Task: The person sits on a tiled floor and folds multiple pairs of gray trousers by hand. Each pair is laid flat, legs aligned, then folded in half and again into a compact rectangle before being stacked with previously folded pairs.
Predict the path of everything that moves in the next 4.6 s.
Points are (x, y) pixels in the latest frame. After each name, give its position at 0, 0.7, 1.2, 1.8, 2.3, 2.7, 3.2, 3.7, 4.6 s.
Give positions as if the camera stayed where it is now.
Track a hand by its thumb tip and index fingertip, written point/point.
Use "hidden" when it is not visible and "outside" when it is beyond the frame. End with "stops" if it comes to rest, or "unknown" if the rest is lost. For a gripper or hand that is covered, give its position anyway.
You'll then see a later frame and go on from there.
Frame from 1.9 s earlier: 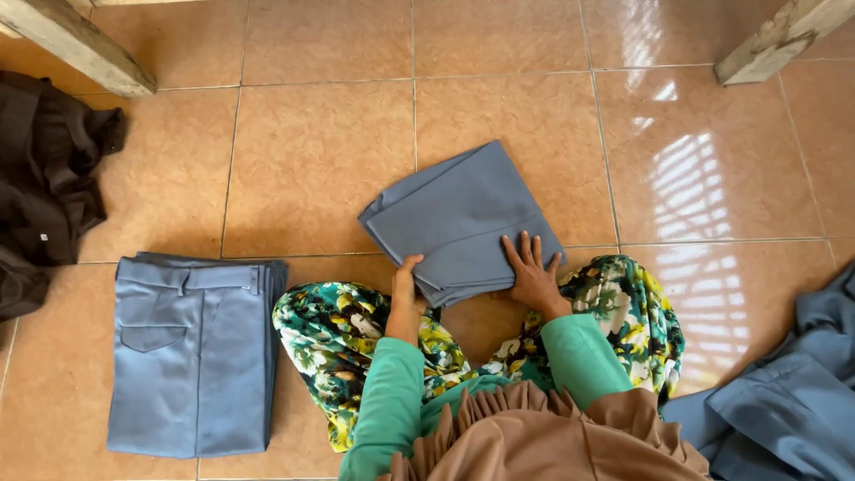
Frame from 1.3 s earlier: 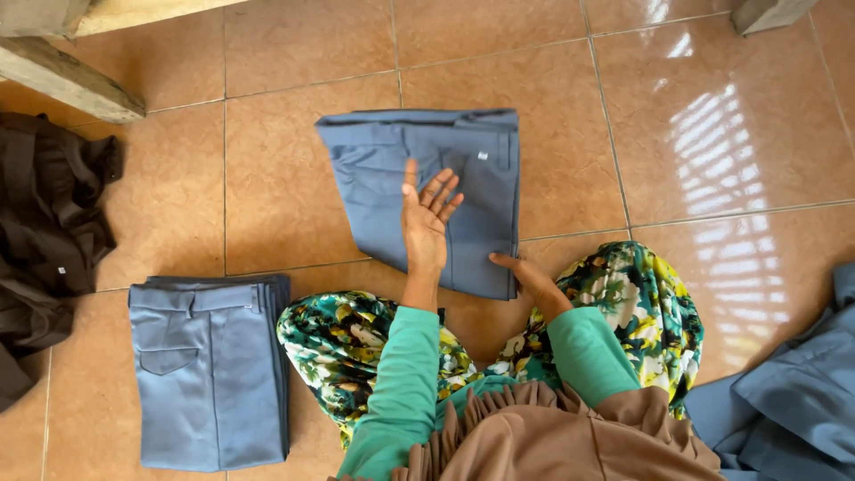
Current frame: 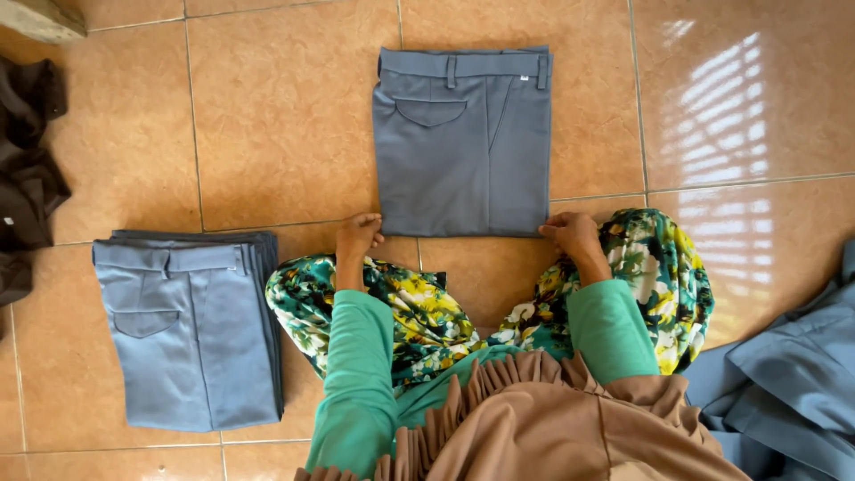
gray trousers: (462, 144) (463, 146) (464, 149) (463, 150) (463, 152) (463, 159) (445, 190) (384, 205) (192, 350)
left hand: (379, 222)/(380, 216) (389, 225)/(381, 221) (388, 228)/(383, 224) (385, 234)/(379, 234) (378, 230)/(375, 232) (481, 248)/(476, 257) (451, 261)/(447, 262) (318, 273)/(319, 247) (234, 427)/(208, 434)
right hand: (541, 229)/(546, 225) (541, 233)/(547, 230) (544, 234)/(549, 231) (548, 235)/(552, 233) (552, 238)/(554, 236) (533, 241)/(546, 239) (521, 193)/(521, 186) (470, 128)/(468, 109) (232, 285)/(231, 246)

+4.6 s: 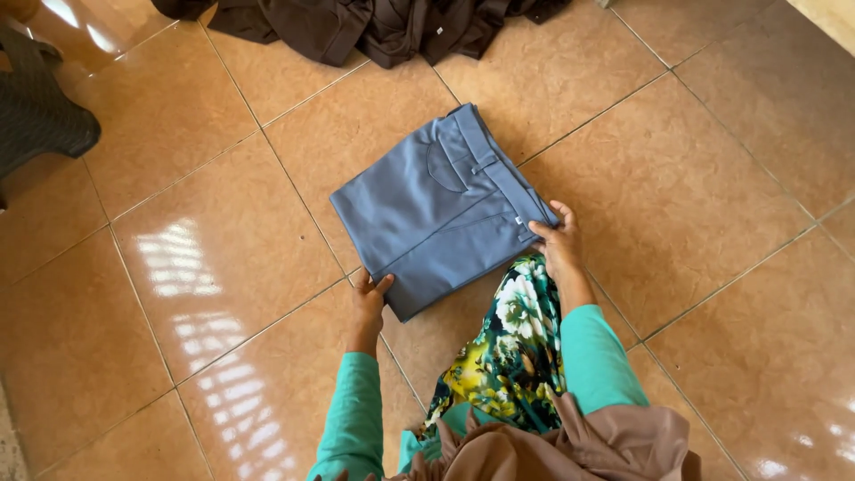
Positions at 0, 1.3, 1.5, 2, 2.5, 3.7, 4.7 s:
left hand: (391, 276)/(370, 256) (534, 222)/(528, 191) (585, 236)/(584, 204) (657, 276)/(660, 247) (732, 383)/(741, 354) outside outside
right hand: (528, 220)/(553, 201) (541, 231)/(559, 196) (590, 244)/(622, 216) (663, 290)/(704, 276) (746, 399)/(802, 404) outside outside

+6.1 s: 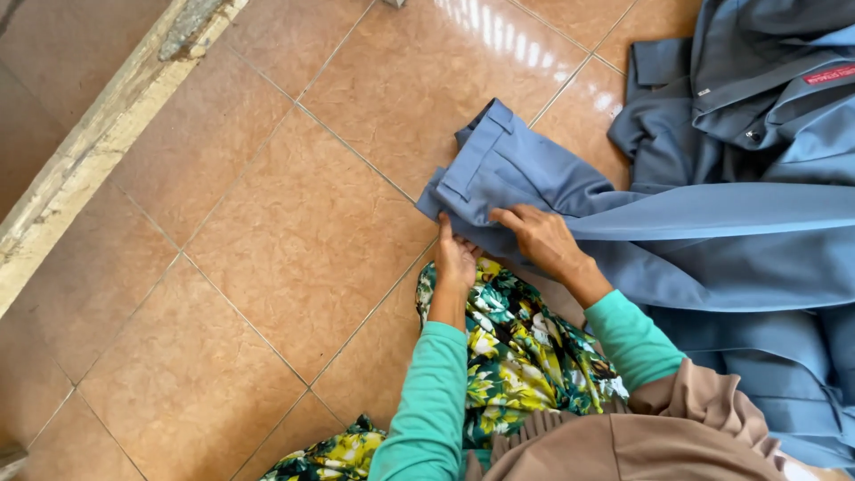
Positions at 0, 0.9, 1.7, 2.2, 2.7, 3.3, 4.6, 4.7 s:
gray trousers: (641, 230) (629, 207) (368, 234) (252, 334) (283, 346) (273, 375) (158, 437) (162, 429)
left hand: (441, 212)/(463, 211) (446, 175)/(442, 180) (251, 327)/(265, 330) (138, 422)/(167, 406) (269, 374)/(314, 349) (219, 428)/(249, 411) (135, 416)/(177, 398) (140, 408)/(178, 389)
right hand: (517, 217)/(493, 213) (547, 214)/(550, 213) (340, 275)/(337, 271) (308, 324)/(317, 327) (306, 367)/(312, 368) (344, 319)/(351, 321) (332, 300)/(331, 303) (332, 285)/(327, 288)

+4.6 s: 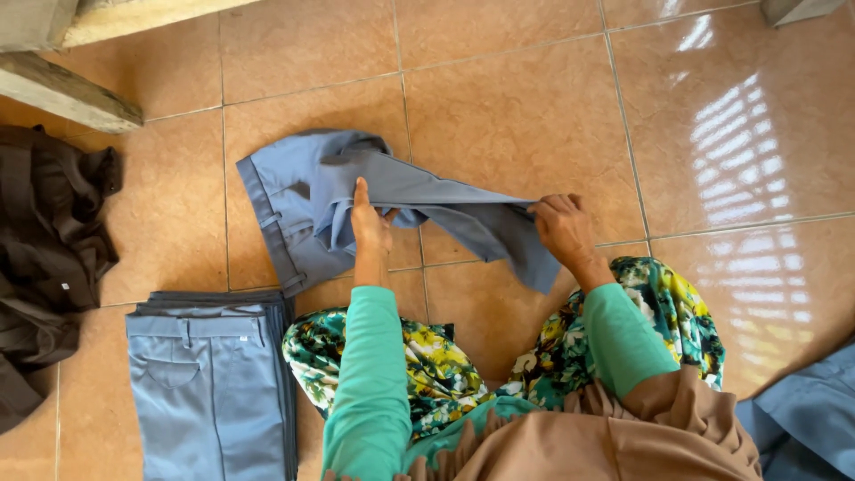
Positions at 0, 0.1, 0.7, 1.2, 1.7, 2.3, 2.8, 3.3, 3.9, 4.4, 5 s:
gray trousers: (387, 200) (394, 197) (385, 191) (385, 187) (395, 165) (382, 216) (407, 219) (407, 214) (398, 224) stops
left hand: (360, 168)/(365, 182) (362, 164)/(370, 175) (344, 167)/(369, 166) (392, 172)/(403, 185) (323, 147)/(346, 143) (311, 259)/(286, 276) (434, 268)/(436, 248) (440, 251)/(465, 263) (384, 262)/(385, 266) (382, 276)/(354, 284) (422, 192)/(423, 183)
right hand: (537, 210)/(532, 211) (551, 198)/(543, 197) (457, 276)/(469, 256) (641, 183)/(627, 167) (608, 182)/(588, 174) (534, 231)/(562, 218) (576, 233)/(597, 217) (562, 185)/(570, 169) (553, 230)/(580, 193) (564, 229)/(590, 189) (573, 214)/(586, 201)

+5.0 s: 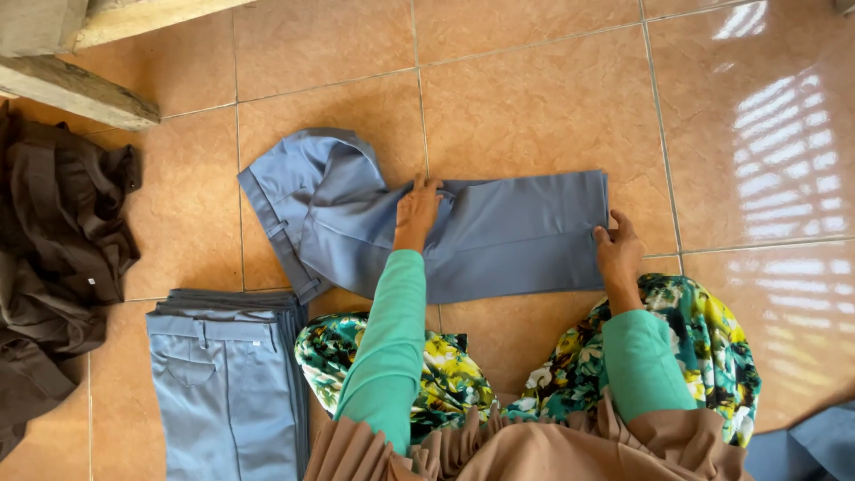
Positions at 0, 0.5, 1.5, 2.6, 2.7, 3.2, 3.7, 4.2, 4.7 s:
gray trousers: (421, 230) (423, 230) (524, 199) (590, 199) (596, 199) (468, 207) (463, 200) (460, 190) (464, 189)
left hand: (440, 197)/(441, 188) (405, 185)/(400, 184) (516, 258)/(516, 237) (587, 274)/(588, 271) (595, 280)/(597, 272) (591, 285)/(598, 281) (469, 231)/(451, 210) (461, 214)/(459, 194) (474, 227)/(470, 207)
right hand: (602, 226)/(616, 212) (608, 228)/(620, 213) (802, 201)/(837, 176) outside outside (458, 244)/(462, 214) (616, 214)/(655, 201) (640, 197)/(658, 193) (636, 223)/(648, 218)

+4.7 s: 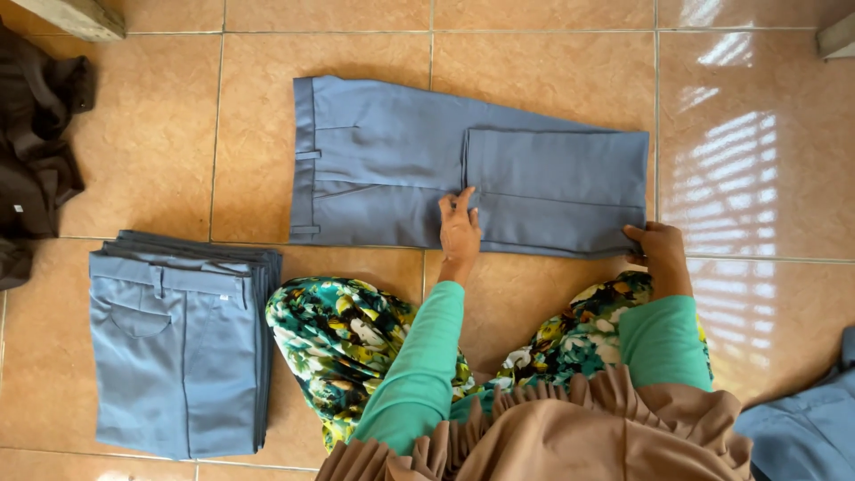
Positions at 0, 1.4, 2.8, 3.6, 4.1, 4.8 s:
gray trousers: (468, 171) (468, 203) (480, 215) (480, 217) (493, 230) (455, 246)
left hand: (473, 211)/(473, 189) (398, 233)/(379, 212) (435, 167)/(429, 142) (417, 237)/(394, 216) (441, 261)/(402, 254) (463, 234)/(426, 206)
right hand: (627, 228)/(636, 225) (511, 263)/(518, 234) (539, 166)/(556, 140) (553, 237)/(570, 213) (503, 319)/(525, 257) (488, 295)/(505, 261)

